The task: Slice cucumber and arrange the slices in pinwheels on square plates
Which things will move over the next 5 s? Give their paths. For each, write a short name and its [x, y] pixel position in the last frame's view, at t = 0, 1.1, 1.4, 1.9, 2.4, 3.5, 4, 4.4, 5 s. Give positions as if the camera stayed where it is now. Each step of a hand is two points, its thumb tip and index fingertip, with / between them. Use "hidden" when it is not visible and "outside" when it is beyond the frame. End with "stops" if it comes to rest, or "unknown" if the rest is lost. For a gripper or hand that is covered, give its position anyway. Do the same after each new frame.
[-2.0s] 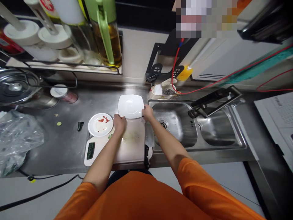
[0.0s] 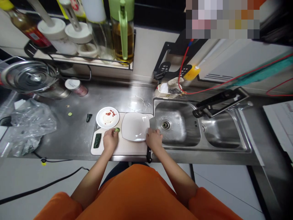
thin cucumber slice: [117, 130] [131, 132] [134, 131] [136, 130] [137, 121] [137, 118] [137, 118] stops
left hand: [116, 131]/[115, 129] [131, 132]/[130, 132] [133, 130]/[131, 129] [136, 127]/[135, 129] [135, 119]/[136, 117] [135, 114]/[136, 115] [135, 116]/[136, 115] [135, 115]/[136, 115] [115, 129]/[115, 127]
right hand: [149, 134]/[149, 132] [134, 131]/[132, 130] [136, 131]/[135, 131] [138, 130]/[137, 131] [139, 122]/[138, 124] [139, 119]/[139, 118] [138, 125]/[136, 119] [138, 125]/[136, 119] [141, 134]/[139, 132]

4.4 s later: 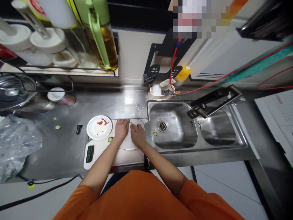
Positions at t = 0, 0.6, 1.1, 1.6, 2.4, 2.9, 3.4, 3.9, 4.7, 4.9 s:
thin cucumber slice: [110, 139] [110, 139] [111, 139] [110, 139] [112, 139] [119, 141] [127, 137] [130, 133] [129, 122] [129, 122]
left hand: [129, 122]/[130, 120] [108, 139]/[108, 137] [109, 141]/[109, 138] [109, 140]/[108, 137] [110, 140]/[111, 138] [117, 139]/[118, 139] [124, 133]/[126, 136] [128, 134]/[128, 131] [127, 124]/[126, 122] [127, 124]/[126, 122]
right hand: [133, 131]/[130, 125] [136, 141]/[134, 139] [134, 146]/[133, 145] [133, 147]/[132, 147] [133, 146]/[132, 146] [128, 140]/[126, 139] [128, 136]/[129, 135] [131, 132]/[131, 132] [132, 119]/[131, 121] [132, 119]/[131, 121]

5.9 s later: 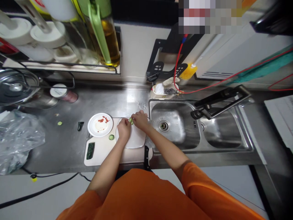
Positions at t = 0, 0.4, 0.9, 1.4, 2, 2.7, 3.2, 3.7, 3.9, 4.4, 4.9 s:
thin cucumber slice: [111, 137] [111, 137] [111, 137] [111, 137] [111, 137] [116, 139] [128, 138] [133, 136] [135, 138] [140, 132] [141, 132]
left hand: [129, 122]/[129, 121] [129, 123]/[130, 123] [128, 122]/[130, 122] [111, 133]/[111, 131] [109, 138]/[109, 135] [116, 138]/[114, 137] [126, 134]/[127, 137] [132, 137]/[132, 134] [134, 136]/[133, 133] [138, 132]/[139, 133] [139, 133]/[140, 133]
right hand: [133, 118]/[132, 119] [133, 119]/[131, 118] [135, 118]/[133, 118] [139, 132]/[136, 132] [135, 145]/[133, 144] [130, 141]/[128, 141] [130, 136]/[130, 137] [135, 136]/[134, 137] [138, 135]/[136, 136] [143, 129]/[142, 130] [143, 129]/[143, 130]

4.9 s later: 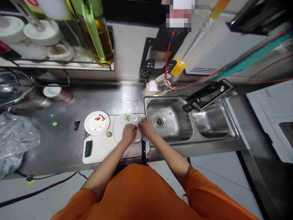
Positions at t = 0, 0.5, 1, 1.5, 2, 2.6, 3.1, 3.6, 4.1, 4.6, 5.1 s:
thin cucumber slice: [109, 134] [109, 134] [109, 134] [109, 134] [109, 133] [110, 133] [120, 137] [129, 135] [134, 133] [139, 127] [139, 127]
left hand: [135, 128]/[137, 128] [136, 129]/[138, 129] [137, 129]/[138, 128] [125, 128]/[127, 126] [107, 135]/[106, 133] [108, 135]/[108, 135] [120, 137]/[119, 135] [127, 131]/[127, 135] [134, 132]/[132, 129] [136, 127]/[135, 127] [136, 126]/[136, 125]
right hand: [139, 125]/[140, 126] [141, 132]/[139, 126] [142, 132]/[140, 126] [141, 133]/[140, 127] [132, 140]/[131, 137] [130, 141]/[130, 140] [125, 134]/[123, 133] [131, 133]/[130, 135] [136, 133]/[134, 133] [141, 129]/[141, 128] [142, 128]/[142, 127]

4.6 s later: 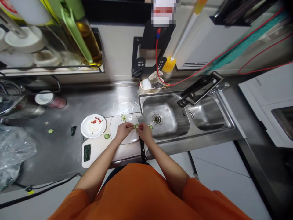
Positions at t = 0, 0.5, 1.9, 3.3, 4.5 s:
left hand: [133, 127]/[133, 126] [133, 125]/[134, 125] [134, 125]/[134, 125] [131, 128]/[132, 127] [106, 137]/[105, 134]
right hand: [138, 128]/[138, 127] [139, 127]/[139, 126] [138, 127]/[138, 128] [139, 129]/[138, 130] [129, 140]/[128, 140]

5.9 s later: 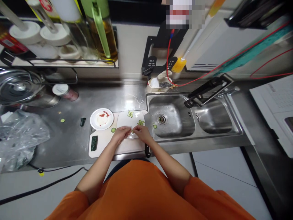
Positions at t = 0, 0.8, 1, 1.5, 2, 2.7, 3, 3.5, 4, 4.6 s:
thin cucumber slice: [113, 130] [113, 130] [113, 130] [113, 130] [113, 130] [113, 130] [114, 130] [114, 130] [118, 131] [128, 131]
left hand: [131, 127]/[130, 129] [129, 132]/[130, 133] [129, 132]/[130, 131] [130, 132]/[130, 134] [130, 132]/[130, 134] [113, 131]/[112, 130] [114, 131]/[113, 131] [114, 131]/[113, 131] [118, 132]/[117, 132] [129, 132]/[125, 130]
right hand: [134, 130]/[133, 131] [134, 134]/[134, 132] [135, 135]/[134, 135] [134, 141]/[132, 138] [135, 141]/[132, 138] [136, 140]/[134, 138] [136, 140]/[134, 138] [136, 140]/[134, 138] [131, 134]/[129, 132] [130, 130]/[130, 130]

